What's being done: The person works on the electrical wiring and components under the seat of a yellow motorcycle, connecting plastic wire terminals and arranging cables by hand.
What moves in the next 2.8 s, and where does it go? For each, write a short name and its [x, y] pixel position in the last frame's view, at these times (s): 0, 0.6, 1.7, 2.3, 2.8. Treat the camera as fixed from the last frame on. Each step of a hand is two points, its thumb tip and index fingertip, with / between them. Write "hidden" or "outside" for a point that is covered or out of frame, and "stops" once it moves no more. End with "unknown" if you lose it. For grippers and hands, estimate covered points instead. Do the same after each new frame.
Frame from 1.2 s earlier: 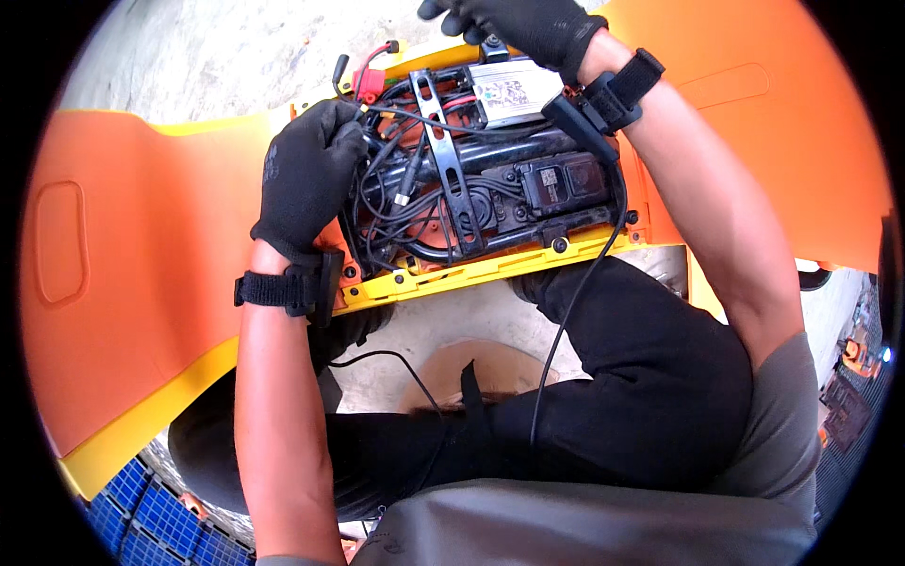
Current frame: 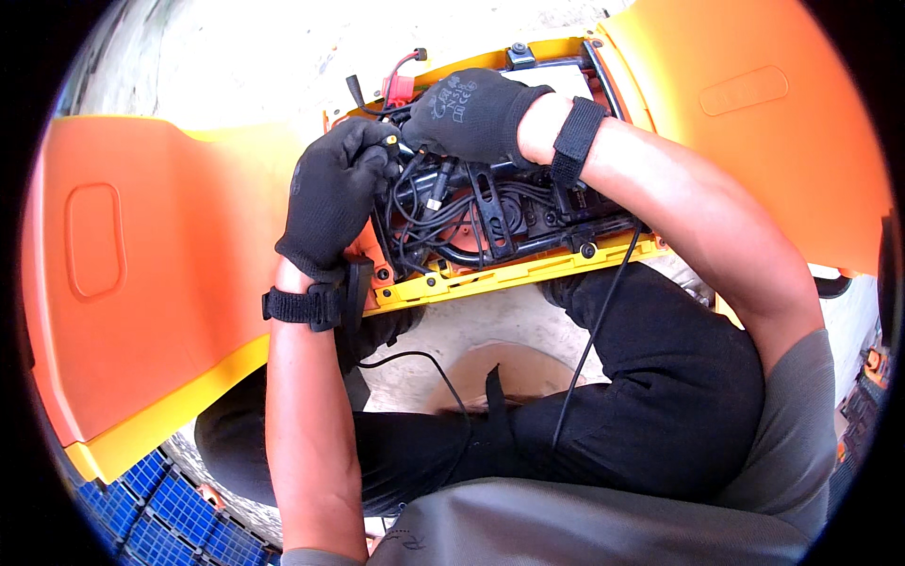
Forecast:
right hand: [443, 135]/[430, 131] [424, 126]/[414, 113] [423, 126]/[419, 120] stops

